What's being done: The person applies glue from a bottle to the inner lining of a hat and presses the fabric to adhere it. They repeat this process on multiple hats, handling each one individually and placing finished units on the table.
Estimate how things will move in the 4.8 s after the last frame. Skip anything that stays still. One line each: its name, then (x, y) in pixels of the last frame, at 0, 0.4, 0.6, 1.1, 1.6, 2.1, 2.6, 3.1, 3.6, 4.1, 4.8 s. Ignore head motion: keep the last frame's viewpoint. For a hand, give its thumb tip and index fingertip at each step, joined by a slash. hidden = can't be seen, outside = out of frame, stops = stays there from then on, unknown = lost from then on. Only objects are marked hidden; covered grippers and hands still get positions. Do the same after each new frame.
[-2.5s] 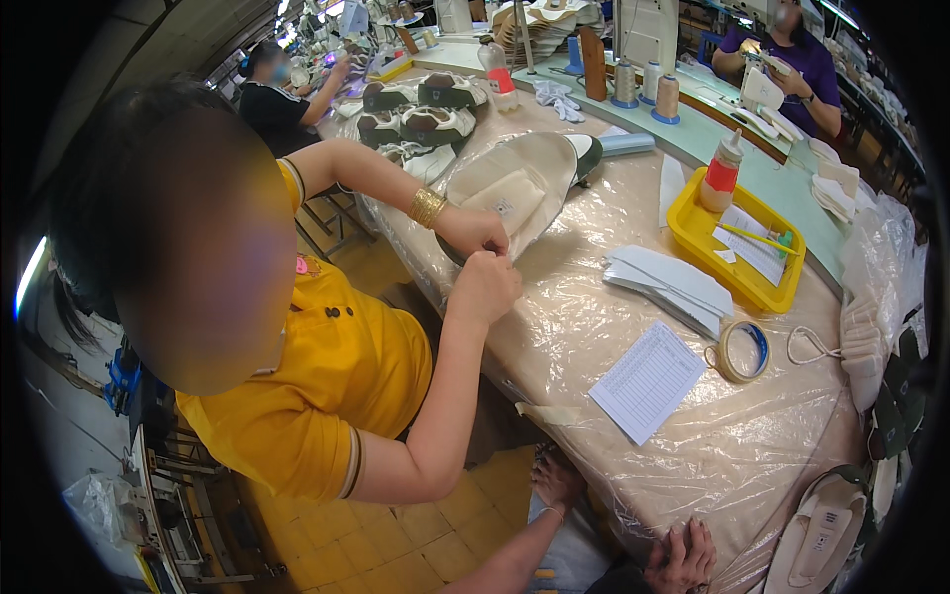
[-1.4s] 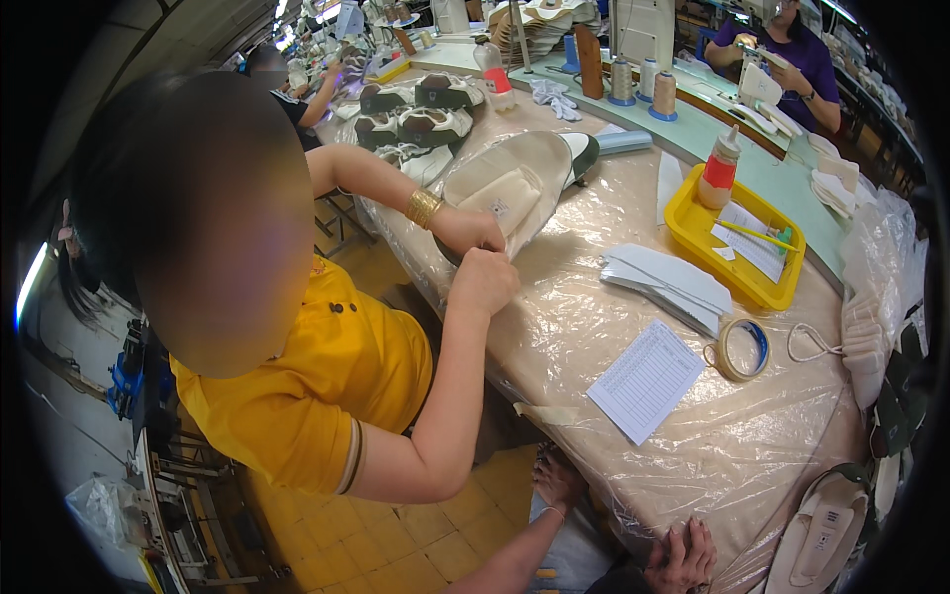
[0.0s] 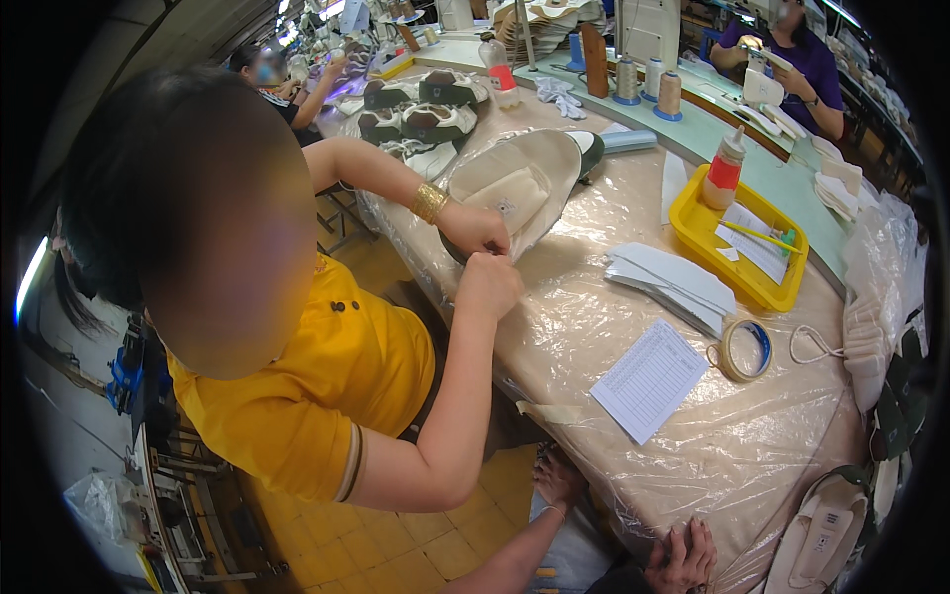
green and cream shoe upper: hidden hidden hidden hidden hidden outside outside (752, 593) outside outside hidden
left hand: (581, 470)/(543, 449) (581, 469)/(543, 450) (580, 470)/(543, 450) (580, 469)/(543, 450) (582, 469)/(547, 450) (589, 471)/(571, 441) (579, 473)/(560, 459) (593, 555)/(592, 535) (822, 531)/(851, 532) unknown
right hand: (665, 537)/(679, 525) (666, 539)/(678, 526) (666, 538)/(679, 526) (665, 540)/(679, 526) (664, 541)/(676, 528) (641, 543)/(671, 521) outside (807, 574)/(843, 555) outside/(806, 593) unknown

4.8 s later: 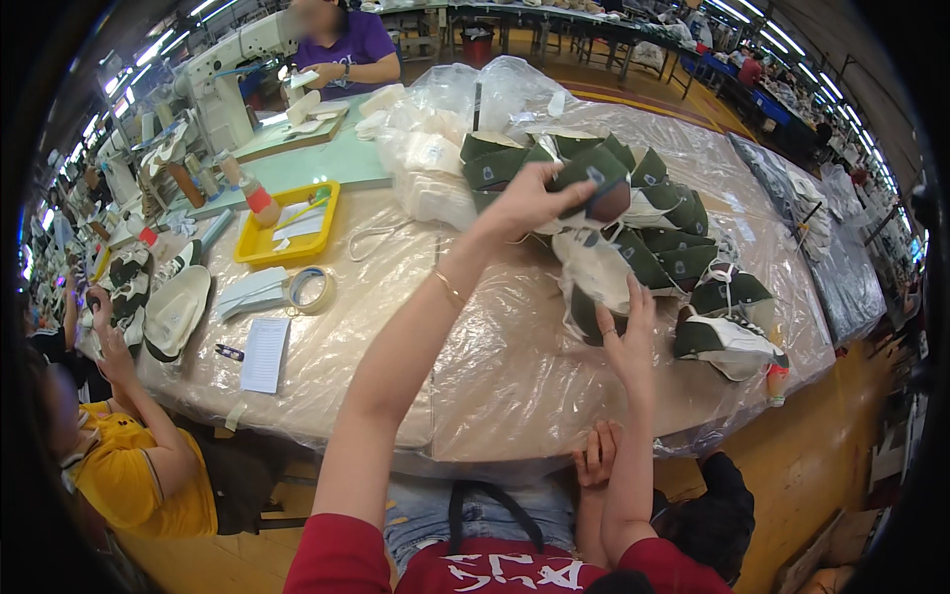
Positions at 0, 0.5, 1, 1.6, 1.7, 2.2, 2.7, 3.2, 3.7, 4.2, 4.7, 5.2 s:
green and cream shoe upper: (589, 181) (537, 317) (399, 412) (409, 408) (410, 407) (408, 427) (406, 423) (411, 434) (408, 426) (405, 425) (404, 406) (423, 396)
green and cream shoe upper: (597, 282) (534, 293) (466, 305) stops
left hand: (589, 194)/(584, 195) (500, 465)/(509, 453) (481, 442)/(462, 431) (466, 393)/(455, 400) (472, 395)/(458, 399) (453, 418)/(451, 410) (457, 448)/(449, 449) (446, 454)/(452, 445) (450, 442)/(443, 446) (446, 434)/(446, 440) (488, 455)/(472, 426) (508, 437)/(499, 405)
right hand: (609, 306)/(637, 277) (616, 355)/(619, 364) (491, 383)/(500, 357) (504, 388)/(502, 363) (503, 388)/(497, 364) (512, 435)/(496, 410) (510, 438)/(503, 428) (510, 468)/(508, 466) (495, 473)/(477, 464) (487, 487)/(475, 480) (507, 454)/(492, 443) (530, 440)/(525, 427)

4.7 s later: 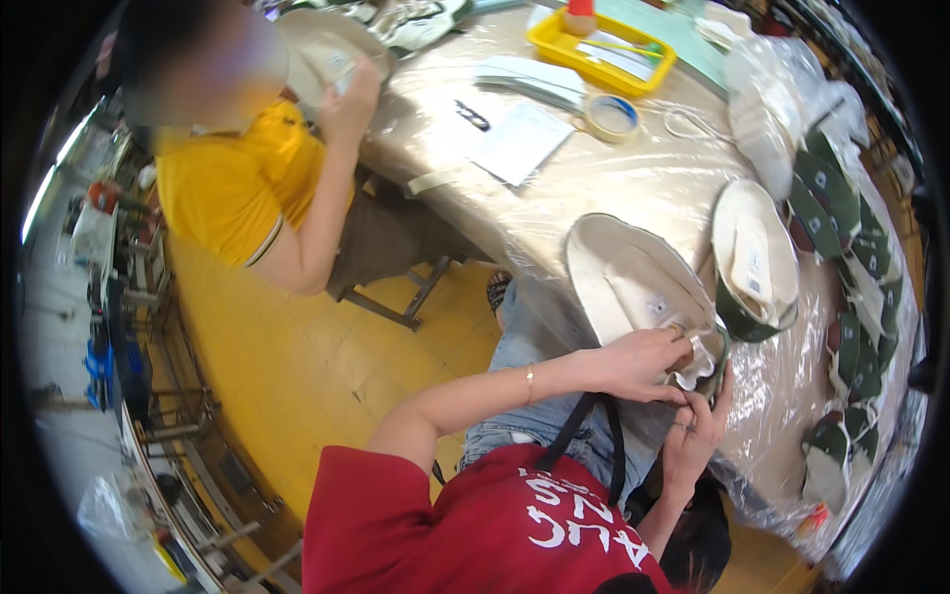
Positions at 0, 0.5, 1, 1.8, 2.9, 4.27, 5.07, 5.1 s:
green and cream shoe upper: (641, 297) (659, 300) (655, 312) (662, 304) (668, 299) (664, 301) stops
left hand: (676, 400)/(678, 362) (699, 396)/(710, 363) (719, 367)/(704, 359) (709, 361)/(694, 355) (716, 358)/(704, 352) (713, 356)/(700, 349) stops
right hand: (689, 410)/(685, 391) (709, 412)/(714, 399) (722, 397)/(740, 379) (736, 360)/(747, 339) (743, 355)/(752, 335) (740, 356)/(748, 337) stops

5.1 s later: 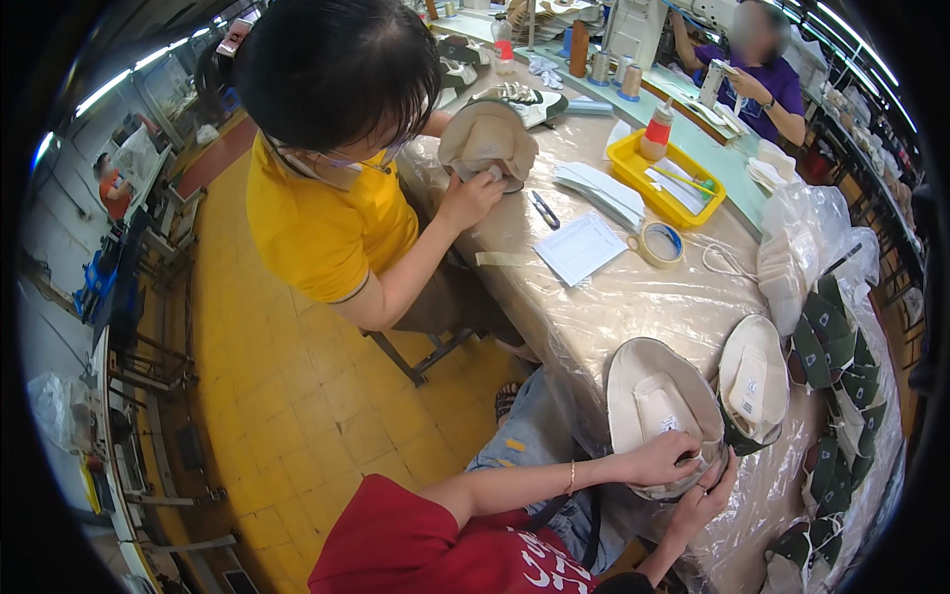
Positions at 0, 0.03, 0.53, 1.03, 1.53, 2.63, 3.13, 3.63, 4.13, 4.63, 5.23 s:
green and cream shoe upper: (663, 413) (663, 408) (668, 405) (667, 407) (662, 409) (642, 395) (638, 395) (638, 413) (659, 416) (661, 417) (652, 456)
right hand: (719, 466)/(731, 449) (719, 465)/(732, 448) (722, 459)/(734, 445) (722, 461)/(734, 445) (715, 461)/(730, 445) (689, 446)/(710, 432) (685, 445)/(709, 430) (688, 460)/(709, 438) (714, 463)/(723, 440) (714, 464)/(722, 440) (718, 529)/(734, 490)

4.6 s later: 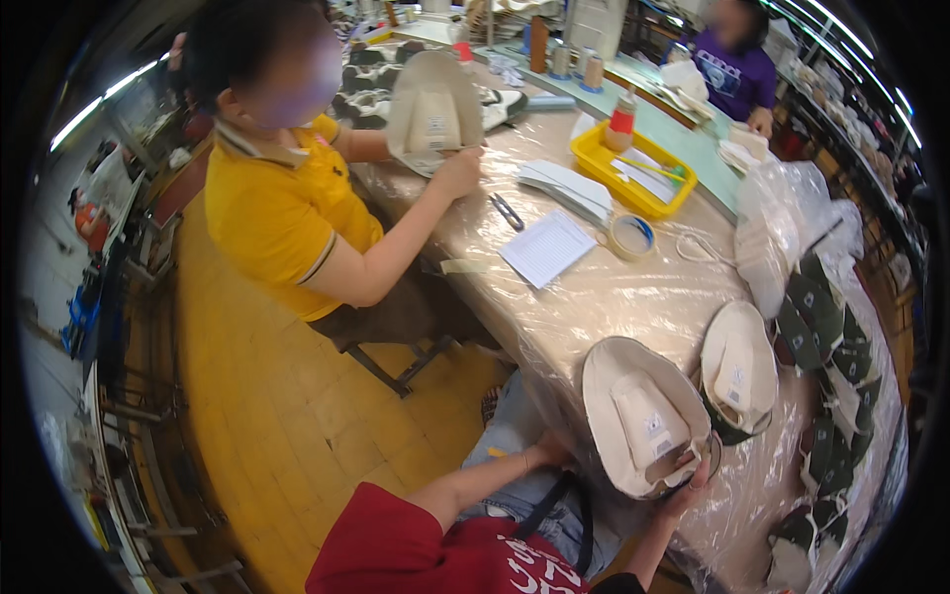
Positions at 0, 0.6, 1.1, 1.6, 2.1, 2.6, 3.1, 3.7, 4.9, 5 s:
green and cream shoe upper: (647, 416) (640, 458) (723, 417) stops
green and cream shoe upper: (738, 370) (738, 370) (797, 456) (791, 463) stops
left hand: (573, 461)/(574, 444) (565, 449)/(563, 437) (558, 451)/(559, 438) (566, 483)/(571, 475) (578, 482)/(581, 472) (591, 475)/(593, 465) (600, 478)/(601, 467) (595, 480)/(591, 470) (728, 441)/(724, 477) (756, 412)/(739, 442)
right hand: (705, 460)/(712, 435) (715, 526)/(728, 485) (747, 525)/(750, 515) (739, 531)/(746, 526) (720, 535)/(729, 537) (734, 520)/(744, 517) (732, 504)/(739, 499) (711, 494)/(713, 488) (764, 457)/(778, 450) (760, 464)/(774, 453)

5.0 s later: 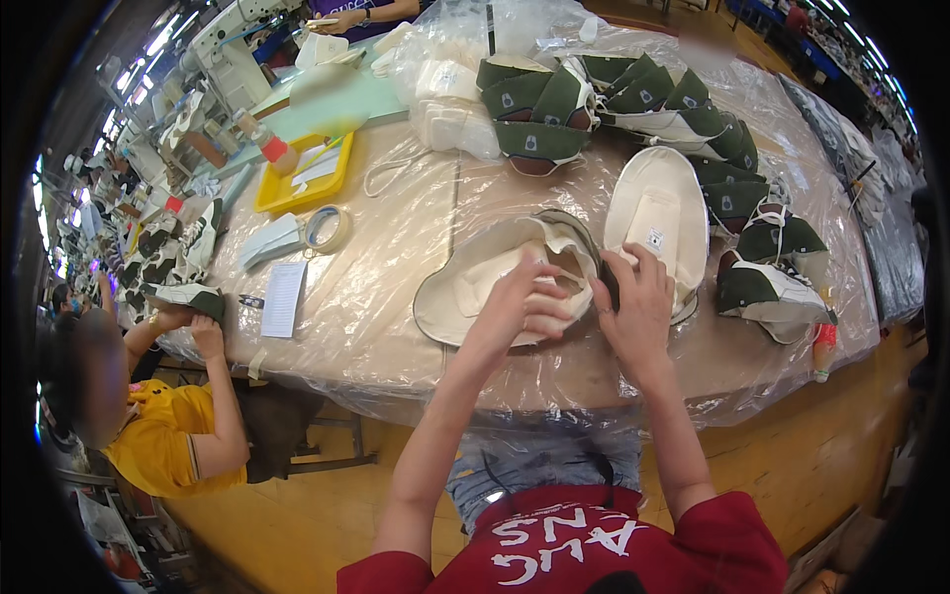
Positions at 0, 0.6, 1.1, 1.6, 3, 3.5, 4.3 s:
green and cream shoe upper: (505, 279) (502, 331) (520, 338) (522, 346) (534, 382) stops
left hand: (522, 253)/(558, 284) (573, 330)/(568, 351) (590, 350)/(572, 357) (580, 359)/(575, 373) (612, 410)/(588, 397) (605, 408)/(598, 403) (621, 397)/(600, 389)
right hand: (603, 281)/(609, 257) (607, 332)/(623, 291) (625, 364)/(627, 320) (604, 385)/(612, 368) (632, 392)/(642, 362) (634, 386)/(636, 355) (639, 389)/(639, 353)

